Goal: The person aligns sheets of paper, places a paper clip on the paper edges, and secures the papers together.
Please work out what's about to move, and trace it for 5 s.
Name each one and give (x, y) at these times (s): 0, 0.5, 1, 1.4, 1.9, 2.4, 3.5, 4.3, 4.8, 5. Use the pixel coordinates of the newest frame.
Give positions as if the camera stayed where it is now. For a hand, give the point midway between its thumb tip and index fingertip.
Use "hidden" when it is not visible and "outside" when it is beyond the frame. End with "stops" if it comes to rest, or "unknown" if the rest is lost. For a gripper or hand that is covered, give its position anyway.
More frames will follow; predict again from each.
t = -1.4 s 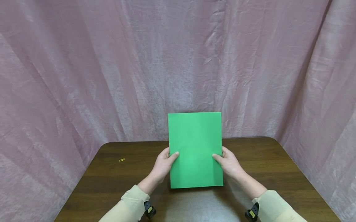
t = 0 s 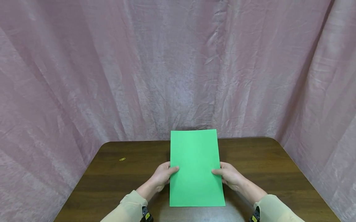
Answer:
left hand: (177, 165) (178, 166) (178, 167) (178, 168) (178, 167) (178, 168) (178, 168) (164, 159) (149, 161) (145, 163)

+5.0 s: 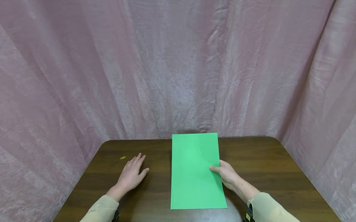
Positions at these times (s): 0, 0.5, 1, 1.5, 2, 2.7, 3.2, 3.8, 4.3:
yellow paper clip: (123, 158) (123, 158) (123, 158) (124, 158) hidden hidden (128, 159) (141, 159) (152, 158)
left hand: (145, 161) (135, 163) (129, 163) stops

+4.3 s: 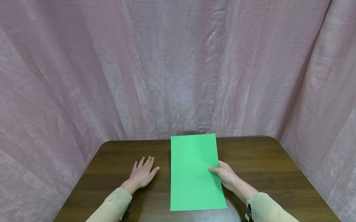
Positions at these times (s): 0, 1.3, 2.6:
yellow paper clip: (152, 158) hidden (161, 159)

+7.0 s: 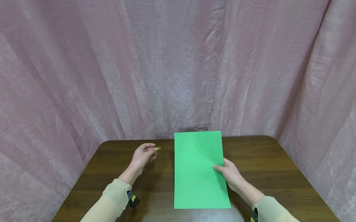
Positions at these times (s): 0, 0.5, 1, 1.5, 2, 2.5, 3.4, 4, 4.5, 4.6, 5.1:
yellow paper clip: (158, 149) (162, 143) (165, 140) (166, 138) (167, 138) (167, 139) (166, 140) stops
left hand: (155, 146) (158, 141) (161, 137) (162, 135) (163, 136) (163, 136) (163, 138) stops

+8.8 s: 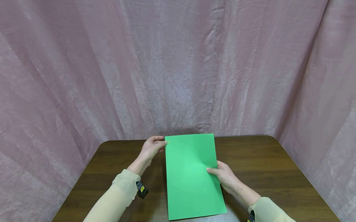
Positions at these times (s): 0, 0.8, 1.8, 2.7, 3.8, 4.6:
left hand: (164, 139) (164, 140) (164, 140) (161, 137) (167, 162) (175, 172)

